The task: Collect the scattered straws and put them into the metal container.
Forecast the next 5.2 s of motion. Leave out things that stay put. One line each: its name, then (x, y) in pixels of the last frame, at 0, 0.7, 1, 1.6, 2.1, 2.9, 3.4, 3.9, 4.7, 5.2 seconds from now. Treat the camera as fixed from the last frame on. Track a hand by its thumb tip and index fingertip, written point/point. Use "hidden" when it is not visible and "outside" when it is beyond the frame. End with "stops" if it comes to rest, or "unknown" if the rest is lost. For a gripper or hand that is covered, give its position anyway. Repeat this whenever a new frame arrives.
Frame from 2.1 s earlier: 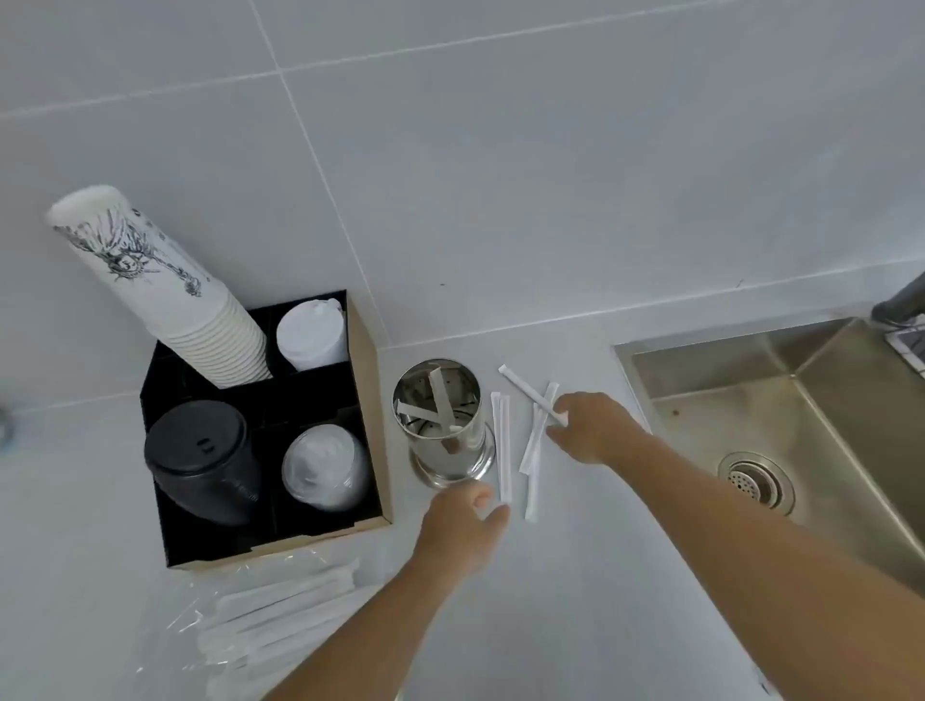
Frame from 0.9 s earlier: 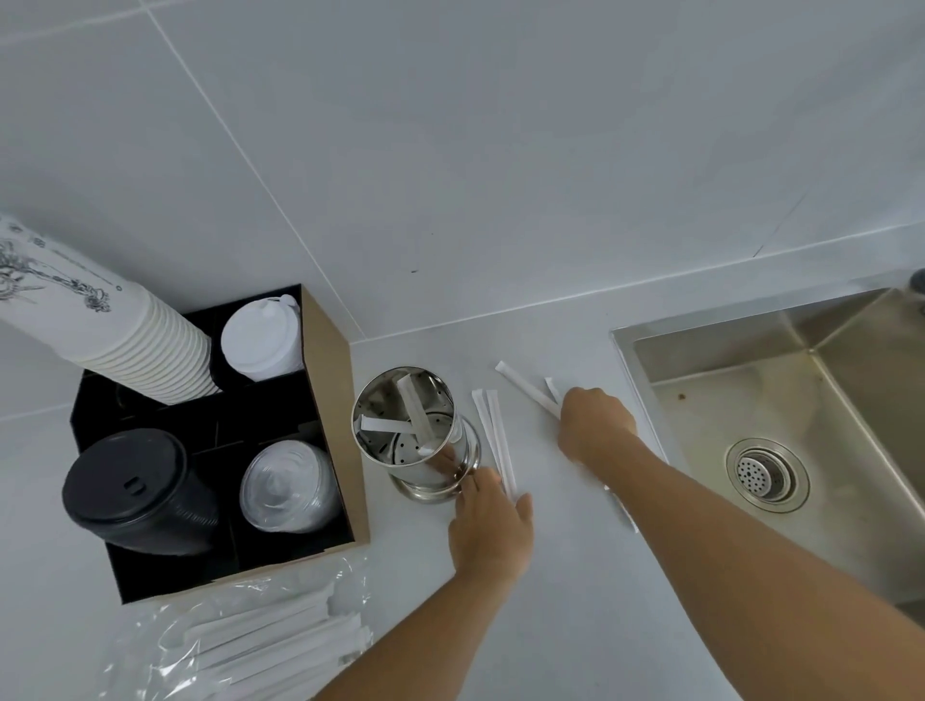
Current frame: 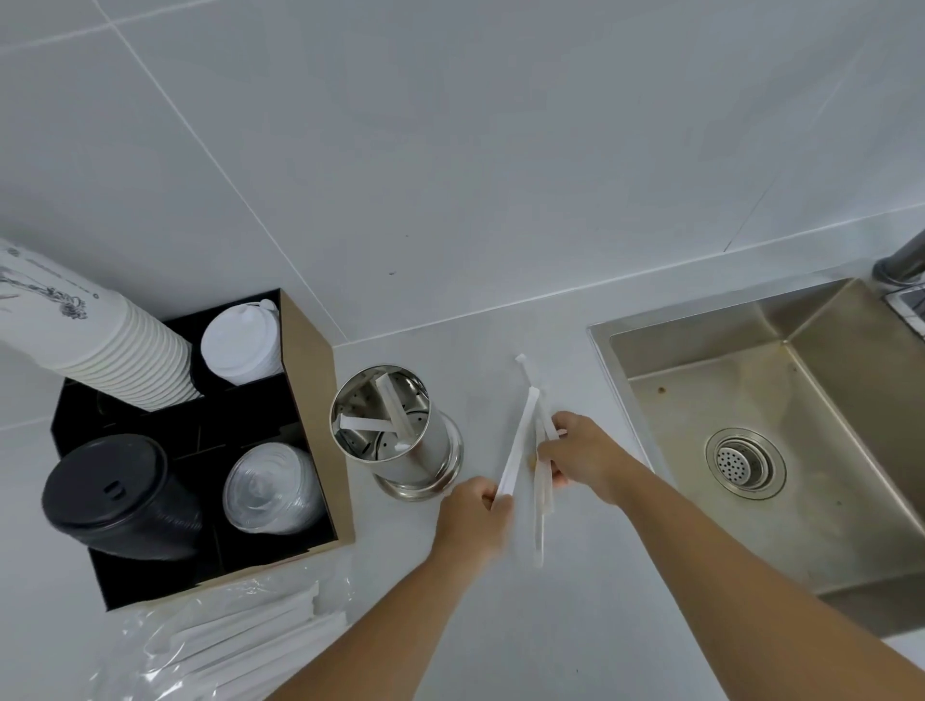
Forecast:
small bunch of paper-wrapped straws: (536, 451) (539, 461) (554, 456) (560, 468) (540, 497) (538, 542) (492, 481) (385, 393) (383, 406) (375, 404)
left hand: (503, 503)/(504, 519) (520, 516)/(521, 524) (519, 467)/(523, 475) (554, 480)/(556, 455) (563, 557)/(559, 551) (544, 558)/(547, 569) (463, 510)/(479, 501) (302, 402)/(310, 403) (324, 418)/(332, 405) (181, 536)/(205, 523)
right hand: (544, 456)/(533, 441) (526, 444)/(519, 448) (541, 446)/(533, 455) (507, 490)/(516, 506) (498, 545)/(486, 530) (509, 573)/(523, 588) (482, 545)/(507, 551) (361, 443)/(402, 441) (383, 413)/(368, 420) (387, 452)/(380, 443)

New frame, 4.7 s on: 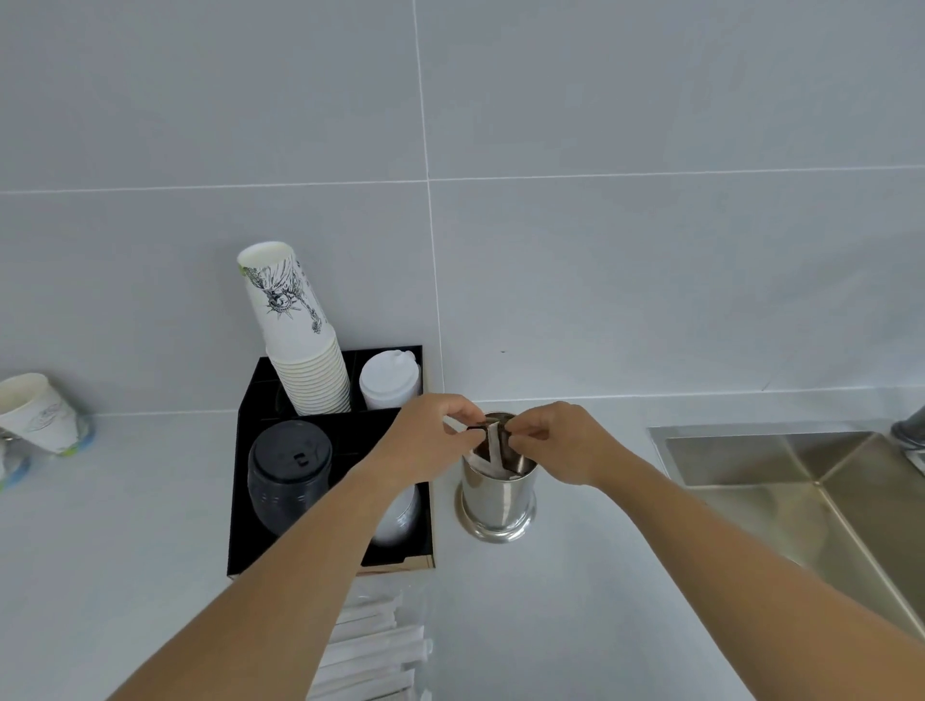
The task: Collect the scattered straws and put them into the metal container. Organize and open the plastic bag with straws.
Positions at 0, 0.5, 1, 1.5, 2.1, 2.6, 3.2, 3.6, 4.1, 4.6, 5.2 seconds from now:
clear plastic bag: (361, 650) (361, 650) (361, 650) outside outside outside outside outside outside outside outside
large bundle of paper-wrapped straws: (370, 653) (370, 653) (370, 653) outside outside outside outside (614, 689) outside stops
left hand: (481, 432)/(486, 425) (369, 493)/(382, 491) outside outside outside outside outside/(472, 659) (483, 683)/(476, 603) (456, 623)/(466, 590) (476, 593)/(479, 584) (467, 593)/(475, 588)
right hand: (518, 440)/(505, 444) (529, 462)/(517, 459) (489, 613)/(477, 615) outside outside (691, 698)/outside outside outside outside outside outside

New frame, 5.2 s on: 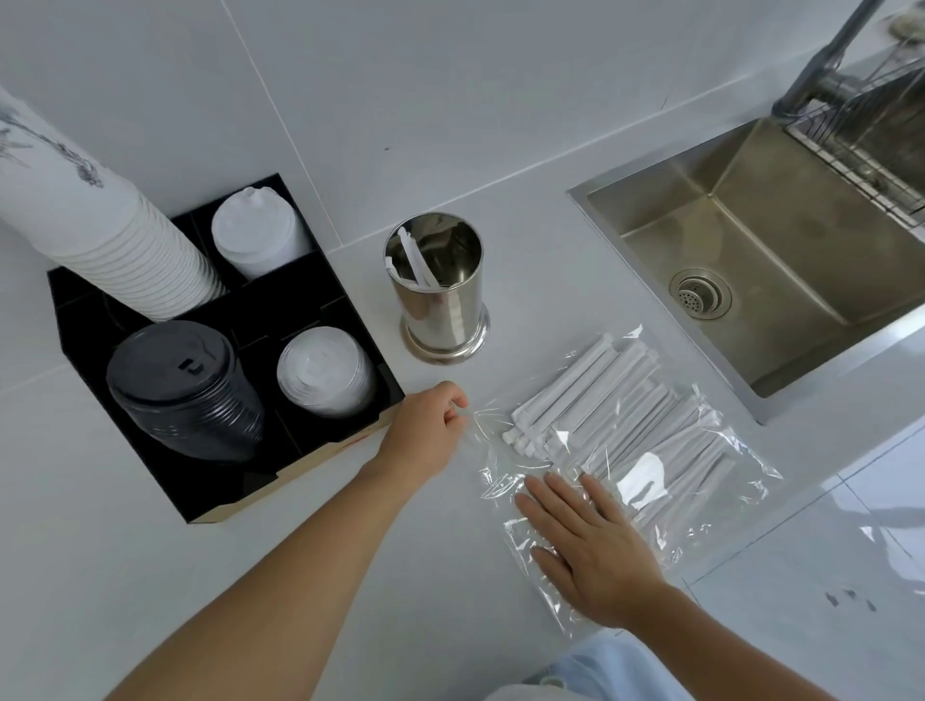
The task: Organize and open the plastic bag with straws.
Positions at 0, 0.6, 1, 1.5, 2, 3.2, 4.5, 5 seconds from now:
clear plastic bag: (604, 463) (597, 457) (595, 450) (591, 451) (594, 450) (589, 460) (565, 468) (565, 482)
left hand: (455, 415)/(461, 408) (448, 432)/(452, 435) (446, 425)/(450, 430) (434, 429)/(437, 433) (460, 434)/(463, 445) (493, 487)/(503, 495) (444, 544)/(431, 527) (429, 506)/(392, 486)
right hand: (538, 545)/(524, 493) (535, 540)/(519, 492) (523, 531)/(511, 487) (539, 553)/(529, 514) (541, 559)/(535, 516) (590, 534)/(580, 492) (554, 503)/(541, 478) (540, 375)/(508, 362)

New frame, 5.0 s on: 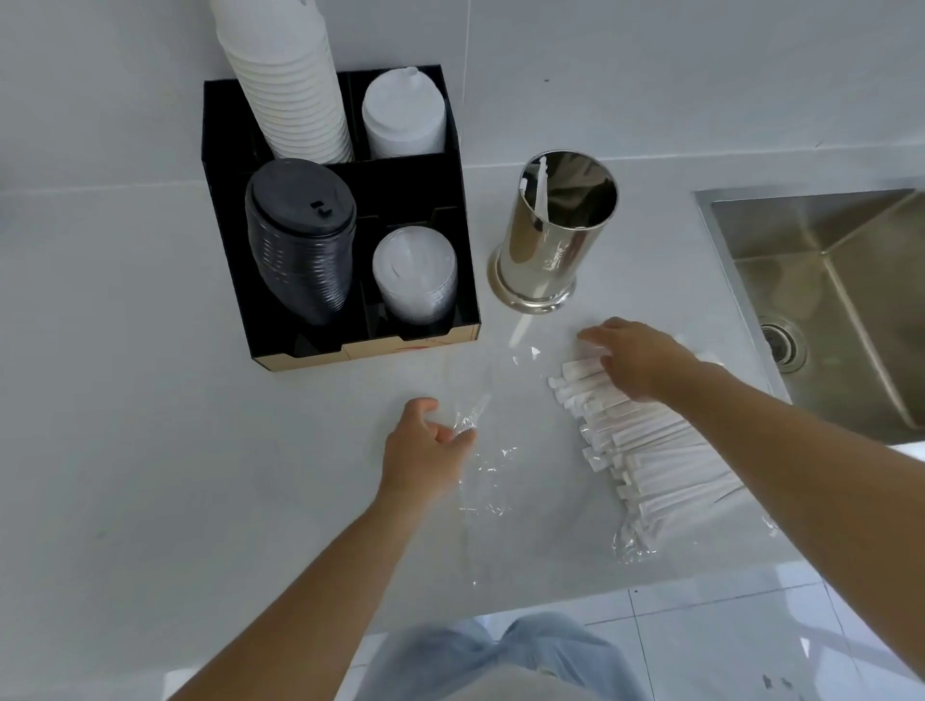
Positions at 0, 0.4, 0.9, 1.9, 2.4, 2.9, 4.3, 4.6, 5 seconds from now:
clear plastic bag: (600, 455) (608, 446) (621, 448) (636, 427) (654, 419) (657, 416) (780, 145) (827, 78) outside
large bundle of paper-wrapped straws: (658, 448) (658, 448) (674, 445) (691, 433) (704, 428) (691, 424) (849, 271) (903, 263) outside
left hand: (468, 427)/(437, 399) (454, 403)/(460, 416) (471, 389)/(475, 390) (519, 440)/(500, 410) (504, 432)/(506, 435) (510, 423)/(534, 414) (703, 265)/(658, 219) (755, 208)/(720, 157) (866, 132)/(863, 104)
right hand: (609, 351)/(580, 330) (622, 349)/(600, 336) (633, 347)/(645, 354) (701, 325)/(703, 332) (736, 320)/(742, 327) (751, 320)/(759, 326) outside outside unknown

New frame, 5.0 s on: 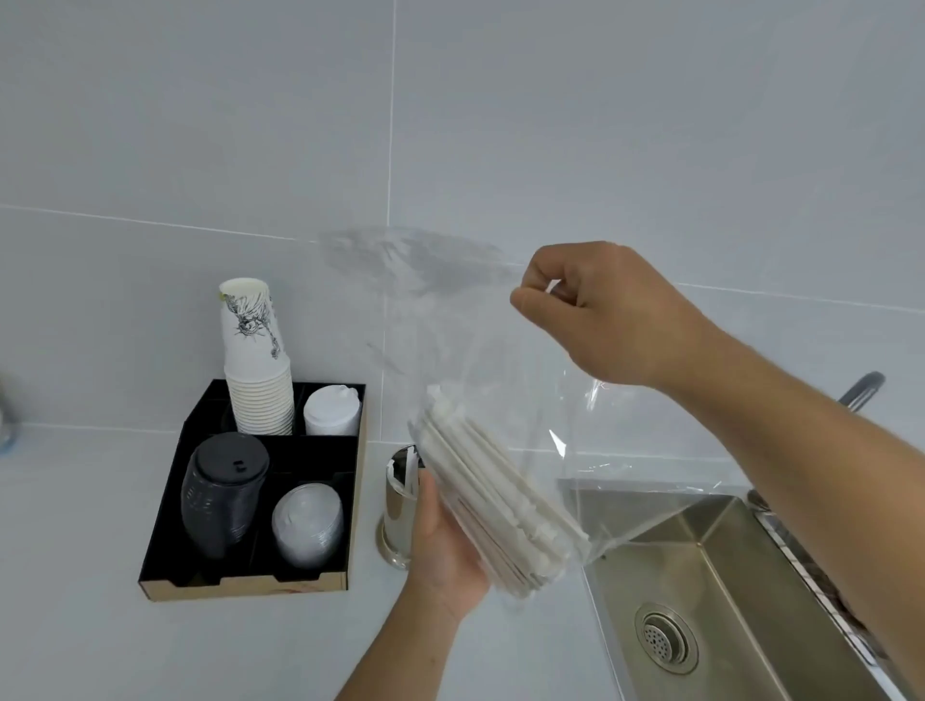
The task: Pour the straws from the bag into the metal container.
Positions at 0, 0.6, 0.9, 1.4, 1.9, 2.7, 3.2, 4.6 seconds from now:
clear plastic bag: (477, 397) (502, 355) (514, 353) (560, 394) (550, 440) (546, 428) (522, 400) (447, 366)
large bundle of paper-wrapped straws: (494, 496) (484, 451) (494, 449) (550, 493) (578, 546) (576, 534) (562, 504) (471, 451)
left hand: (446, 467)/(500, 449) (476, 416)/(493, 415) (491, 416)/(499, 410) (506, 434)/(541, 433) (486, 480)/(521, 475) (457, 476)/(481, 468) (448, 464)/(468, 463) (488, 457)/(490, 452)
right hand: (521, 284)/(539, 312) (648, 359)/(633, 322) (679, 357)/(692, 313) (666, 388)/(648, 389) (647, 403)/(631, 404) (634, 380)/(616, 383) (587, 329)/(573, 337) (431, 279)/(422, 283)

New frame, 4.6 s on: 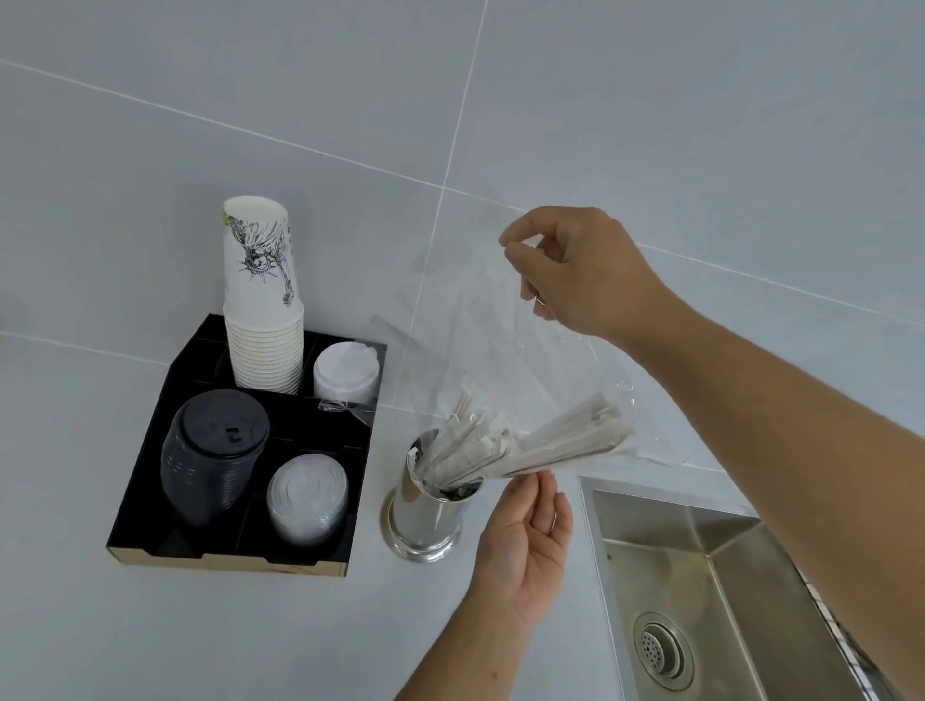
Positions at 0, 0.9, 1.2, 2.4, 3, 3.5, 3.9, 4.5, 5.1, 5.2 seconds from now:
clear plastic bag: (513, 361) (499, 349) (496, 337) (522, 347) (542, 317) (608, 307) (615, 334) (649, 314) (656, 326) (656, 327)
large bundle of paper-wrapped straws: (506, 448) (497, 445) (475, 451) (461, 454) stops
left hand: (543, 479)/(544, 470) (542, 481)/(548, 474) (546, 472)/(558, 468) (503, 482)/(523, 474) (510, 480)/(528, 470) (494, 482)/(515, 470) (492, 495)/(511, 488) (484, 498)/(503, 497) (483, 505)/(497, 498) (482, 507)/(495, 501)
right hand: (516, 244)/(500, 246) (525, 272)/(523, 295) (531, 254)/(529, 280) (548, 244)/(543, 268) (578, 209)/(571, 235) (681, 173)/(666, 205) (675, 203)/(658, 233) (741, 165)/(715, 197) (739, 178)/(713, 207) (742, 181)/(716, 210)

